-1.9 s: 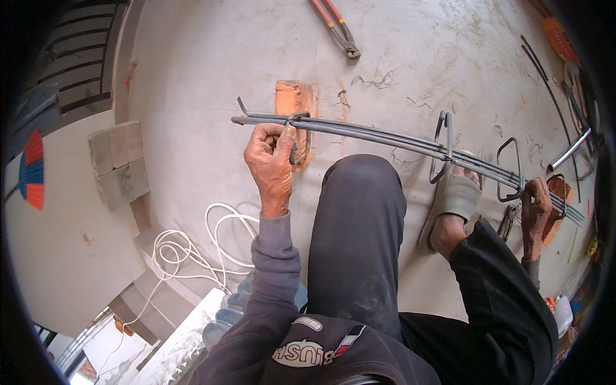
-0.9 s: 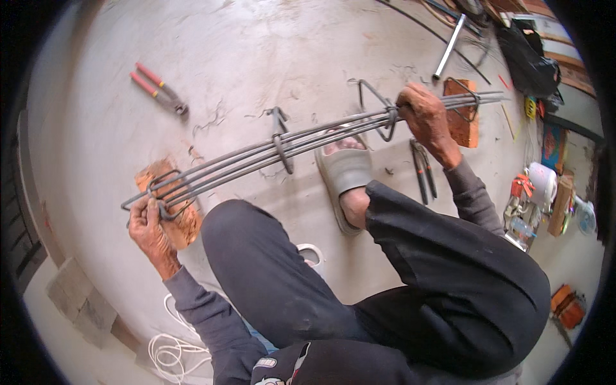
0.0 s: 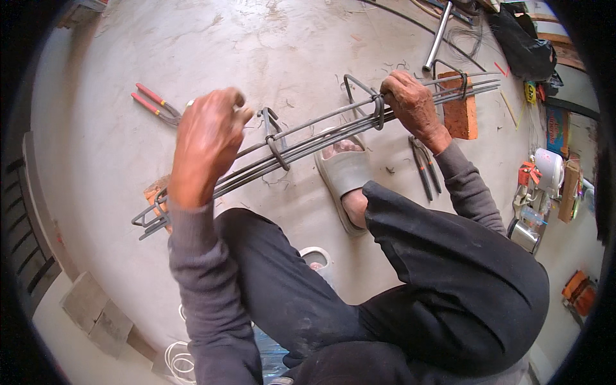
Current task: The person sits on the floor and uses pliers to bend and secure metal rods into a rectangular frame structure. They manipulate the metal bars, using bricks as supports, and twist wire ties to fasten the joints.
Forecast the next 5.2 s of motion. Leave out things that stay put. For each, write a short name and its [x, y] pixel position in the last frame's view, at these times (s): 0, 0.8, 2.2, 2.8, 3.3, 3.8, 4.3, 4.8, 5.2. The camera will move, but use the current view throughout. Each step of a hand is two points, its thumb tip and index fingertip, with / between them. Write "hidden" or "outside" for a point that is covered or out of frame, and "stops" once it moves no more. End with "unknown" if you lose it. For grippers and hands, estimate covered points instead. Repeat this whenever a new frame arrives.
steel rebar frame with stirrups: [303, 144] [322, 132] [303, 141] [322, 137] [325, 133] [324, 130] [325, 130] [325, 132] [337, 124]
left hand: [251, 111]/[238, 105] [349, 112]/[341, 113] [276, 157]/[257, 135] [271, 135]/[264, 127] [268, 132]/[265, 127] [265, 130]/[261, 125] [268, 130]/[261, 123] [297, 132]/[291, 113] [330, 139]/[330, 127]
right hand: [387, 95]/[390, 91] [374, 140]/[370, 133] [389, 124]/[391, 127] [385, 129]/[387, 128] [381, 136]/[387, 135] [466, 106]/[466, 101] [424, 122]/[421, 118] [394, 130]/[392, 115] [395, 129]/[394, 119]

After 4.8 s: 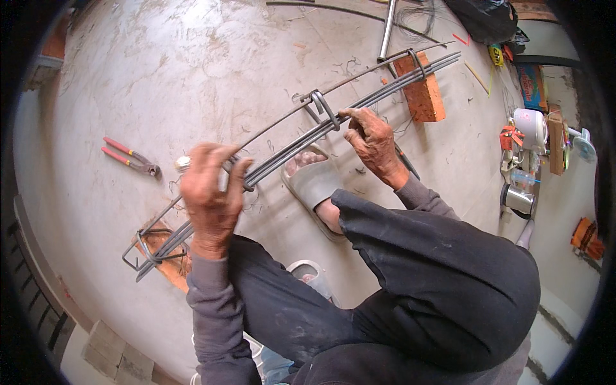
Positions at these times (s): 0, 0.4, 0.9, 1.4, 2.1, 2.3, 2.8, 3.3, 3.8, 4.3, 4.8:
steel rebar frame with stirrups: [281, 149] [290, 139] [264, 162] [247, 174] [233, 185] [234, 182] [235, 182] [233, 184] [232, 187] [228, 189] [223, 193]
left hand: [245, 162]/[235, 146] [285, 157]/[282, 144] [196, 183]/[195, 186] [199, 218]/[194, 216] [144, 274]/[149, 271] [136, 275]/[144, 271] [139, 276]/[144, 275] [150, 270]/[154, 271] [146, 276]/[150, 275] [163, 260]/[169, 261] [165, 261]/[169, 265]
right hand: [350, 131]/[345, 116] [352, 129]/[348, 120] [340, 129]/[336, 127] [312, 154]/[300, 152] [300, 147]/[291, 143] [295, 143]/[288, 138] [291, 135]/[296, 134] [286, 140]/[286, 137] [293, 155]/[290, 152] stops

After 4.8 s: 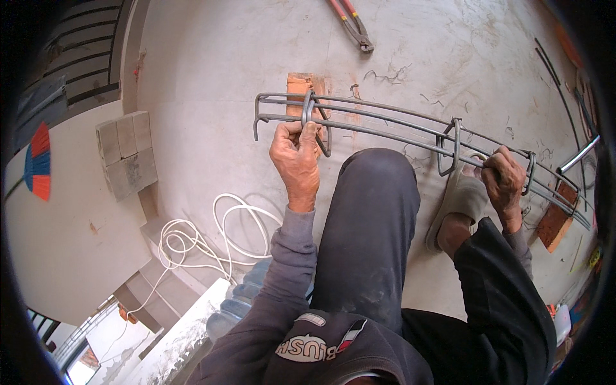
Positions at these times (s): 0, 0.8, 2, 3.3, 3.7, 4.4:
left hand: [313, 122]/[309, 129] [286, 117]/[291, 118] [300, 122]/[297, 121] [294, 126]/[293, 124] [294, 125]/[294, 124] [296, 126]/[297, 120]
right hand: [486, 168]/[490, 168] [472, 167]/[479, 167] [491, 141]/[494, 142] [488, 141]/[493, 147] [488, 139]/[492, 146] [486, 139]/[489, 142]

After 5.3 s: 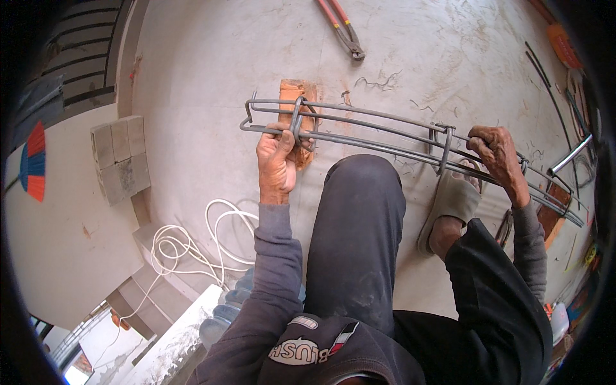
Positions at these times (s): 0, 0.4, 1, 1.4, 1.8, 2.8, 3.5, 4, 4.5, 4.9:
steel rebar frame with stirrups: [426, 144] [426, 144] [424, 143] [424, 142] [426, 143] [431, 139] [450, 146] stops
left hand: [288, 131]/[289, 128] [290, 130]/[291, 126] [291, 129]/[290, 124] [290, 129]/[290, 125] [290, 129]/[290, 125] [299, 122]/[298, 118] [296, 123]/[293, 118] [284, 124]/[289, 120] stops
right hand: [475, 141]/[478, 147] [474, 138]/[476, 145] [472, 139]/[473, 141] [481, 149]/[480, 135] [499, 194]/[500, 183] [463, 196]/[456, 192] [447, 201]/[445, 196] [492, 204]/[490, 201] [506, 186]/[504, 184] [486, 195]/[492, 191]

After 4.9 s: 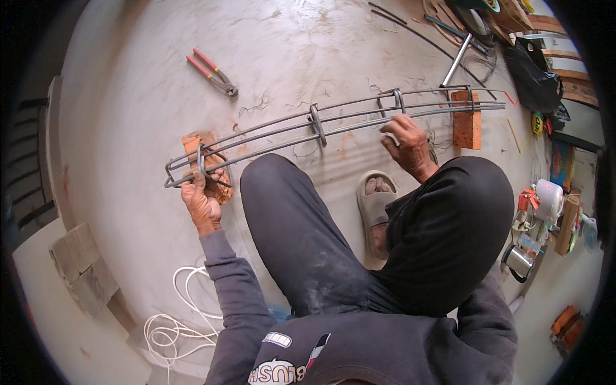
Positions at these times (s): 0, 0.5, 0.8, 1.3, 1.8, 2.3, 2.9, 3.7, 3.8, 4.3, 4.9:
steel rebar frame with stirrups: [329, 122] [319, 123] [305, 126] [301, 128] [301, 129] [303, 131] [305, 133] [301, 135] stops
left hand: [197, 171]/[202, 167] [207, 163]/[208, 160] [202, 168]/[205, 165] [201, 169]/[204, 167] [201, 177]/[201, 174] [203, 175]/[203, 172] [202, 173]/[203, 170] [195, 175]/[202, 170] [195, 175]/[202, 170] [198, 174]/[204, 169] [201, 173]/[204, 171]
right hand: [385, 137]/[387, 131] [350, 125]/[349, 120] [309, 76]/[316, 76] [260, 118]/[266, 119] [259, 118]/[259, 125] [262, 126]/[262, 124] [259, 129]/[264, 127] [252, 128]/[255, 128] stops

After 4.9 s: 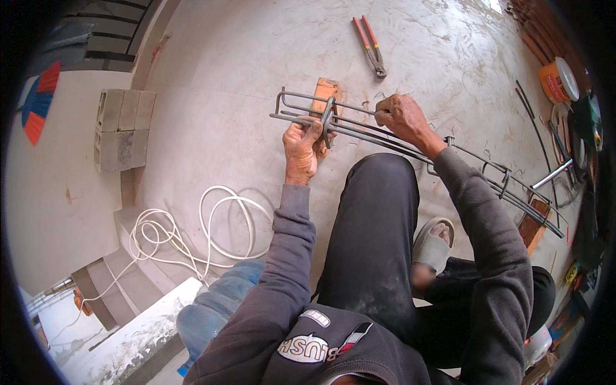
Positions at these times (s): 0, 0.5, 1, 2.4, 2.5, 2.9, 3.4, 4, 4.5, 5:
steel rebar frame with stirrups: [421, 152] [430, 145] [424, 145] [429, 147] [429, 147] [429, 146] [421, 146] [438, 151] [445, 157] [449, 154]
left hand: [320, 119]/[320, 119] [323, 103]/[324, 103] [322, 111]/[324, 109] [326, 114]/[326, 113] [326, 113]/[325, 113] [326, 112]/[324, 112] [325, 114]/[323, 115] [313, 115]/[310, 115] [314, 113]/[312, 112] [304, 108]/[310, 113]
right hand: [380, 114]/[384, 118] [387, 101]/[391, 107] [382, 105]/[388, 110] [357, 124]/[361, 125] [357, 123]/[361, 125] [357, 123]/[362, 126] [375, 99]/[380, 100] [490, 205]/[484, 204] [450, 254]/[450, 250] [492, 247]/[495, 240]

